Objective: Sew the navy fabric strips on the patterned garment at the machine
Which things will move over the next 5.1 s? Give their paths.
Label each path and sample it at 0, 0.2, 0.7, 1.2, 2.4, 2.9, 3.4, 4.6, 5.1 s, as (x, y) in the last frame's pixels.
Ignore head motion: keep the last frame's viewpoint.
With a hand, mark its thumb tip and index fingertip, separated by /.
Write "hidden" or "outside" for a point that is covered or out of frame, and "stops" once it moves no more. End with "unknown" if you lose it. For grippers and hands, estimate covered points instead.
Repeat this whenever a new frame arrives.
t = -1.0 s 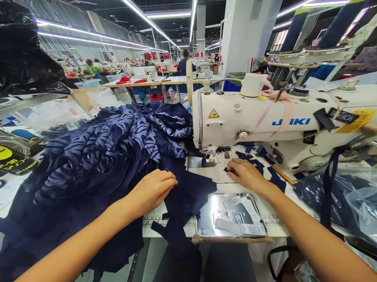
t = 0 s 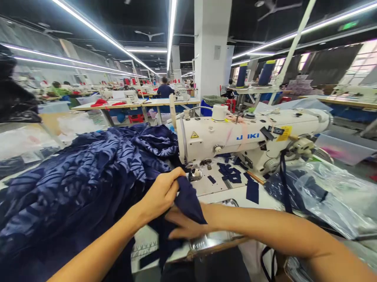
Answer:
navy patterned garment: (165, 200) (158, 202) (165, 208) (164, 214) (162, 198) (163, 197) (160, 194) (161, 192) (159, 189)
small navy fabric strip: hidden hidden (211, 177) (208, 178) (201, 178) (195, 178) (195, 182) (194, 177) (193, 176)
left hand: (176, 180)/(182, 185) (192, 182)/(194, 183) (192, 194)/(194, 193) (180, 216)/(190, 220) (186, 198)/(196, 191) (189, 197)/(197, 193) (188, 199)/(195, 192) (191, 188)/(197, 186) (185, 189)/(194, 188)
right hand: (167, 244)/(168, 226) outside/(153, 251) (211, 180)/(212, 178) (211, 180)/(211, 179) (204, 177)/(204, 181) (198, 178)/(199, 181) (200, 184)/(195, 184) (203, 178)/(193, 174) (200, 178)/(194, 175)

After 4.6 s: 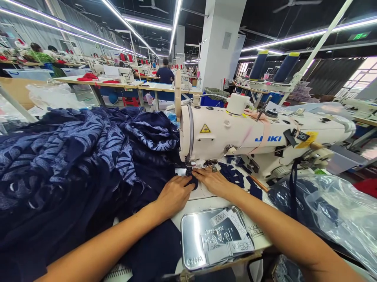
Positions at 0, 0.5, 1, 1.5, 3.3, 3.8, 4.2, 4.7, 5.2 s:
navy patterned garment: (152, 192) (150, 188) (150, 182) (148, 183) (148, 165) (149, 165) (150, 165) (152, 164) (153, 167)
left hand: (188, 190)/(195, 187) (182, 190)/(192, 190) (181, 185)/(190, 181) (175, 190)/(189, 183) (180, 175)/(180, 176) (176, 173)/(184, 168) (178, 171)/(185, 168) (177, 168)/(184, 164) (176, 175)/(185, 171)
right hand: (202, 179)/(191, 173) (199, 179)/(192, 174) (198, 183)/(190, 185) (197, 184)/(191, 185) (195, 167)/(191, 170) (197, 172)/(196, 173) stops

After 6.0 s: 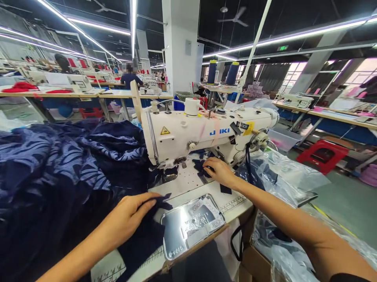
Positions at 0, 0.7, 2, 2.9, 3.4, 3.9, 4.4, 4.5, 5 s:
navy patterned garment: (133, 215) (137, 203) (130, 210) (129, 206) (133, 202) (132, 201) (125, 194) (121, 191) (125, 193)
small navy fabric strip: (206, 168) (195, 167) (167, 183) (169, 185) (170, 182) (170, 179) (165, 179) stops
left hand: (156, 198)/(160, 200) (163, 181)/(164, 178) (160, 206)/(167, 202) (161, 198)/(168, 196) (164, 194)/(169, 193) (165, 190)/(170, 188) (153, 190)/(165, 188) (148, 188)/(159, 188) (155, 191)/(166, 185)
right hand: (205, 168)/(202, 169) (195, 170)/(194, 173) (169, 184)/(170, 187) (175, 184)/(168, 183) (177, 179)/(168, 179) (179, 177)/(167, 176) (173, 182)/(168, 180) (171, 186)/(167, 185) (172, 185)/(167, 187)

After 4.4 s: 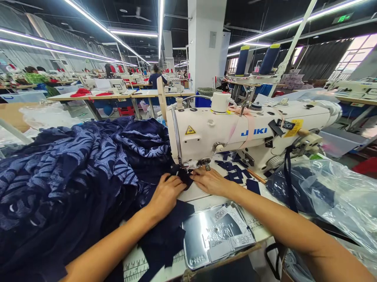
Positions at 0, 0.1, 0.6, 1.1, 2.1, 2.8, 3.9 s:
navy patterned garment: (150, 188) (146, 185) (150, 187) (147, 186) (146, 177) (145, 176) (152, 174)
left hand: (175, 188)/(187, 187) (170, 184)/(181, 186) (177, 189)/(188, 184) (172, 192)/(188, 186) (170, 182)/(185, 178) (177, 180)/(181, 172) (179, 174)/(181, 172)
right hand: (195, 181)/(190, 179) (192, 186)/(188, 184) (194, 185)/(188, 186) (193, 185)/(190, 187) (193, 183)/(188, 180) (194, 172)/(194, 176) (191, 172)/(191, 173)

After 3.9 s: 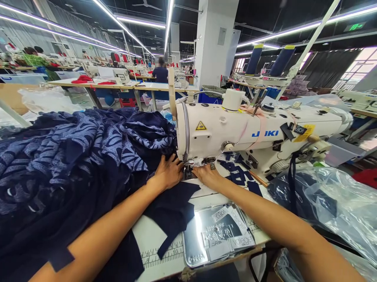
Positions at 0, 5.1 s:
navy patterned garment: (153, 168) (153, 196)
left hand: (181, 171)/(183, 169) (166, 237)/(175, 231)
right hand: (193, 169)/(193, 170) outside

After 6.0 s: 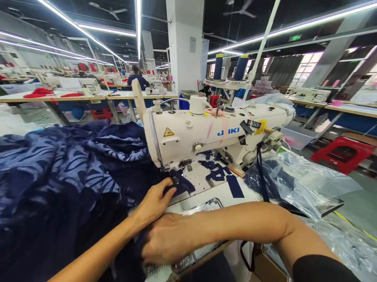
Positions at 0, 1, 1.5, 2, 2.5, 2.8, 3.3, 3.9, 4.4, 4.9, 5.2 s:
navy patterned garment: (138, 208) (140, 201) (132, 205) (135, 202) (136, 198) (132, 199) (134, 197) (134, 194) (131, 191) stops
small navy fabric strip: hidden (185, 184) (178, 182) (173, 185) (172, 189) (172, 189) (175, 184) (175, 182) (171, 180) stops
left hand: (170, 190)/(170, 194) (173, 191)/(175, 196) (165, 204)/(177, 196) (167, 207)/(176, 199) (165, 207)/(175, 201) (166, 202)/(173, 199) (171, 195)/(176, 194) (171, 191)/(175, 189) (162, 193)/(172, 189) stops
right hand: (149, 257)/(155, 258) (186, 182)/(182, 184) (184, 186)/(183, 185) (177, 186)/(177, 190) (177, 191)/(174, 194) (180, 190)/(173, 189) (184, 183)/(173, 182) (186, 180)/(173, 178) (180, 184)/(174, 180) (177, 187)/(172, 187) (179, 187)/(174, 190)

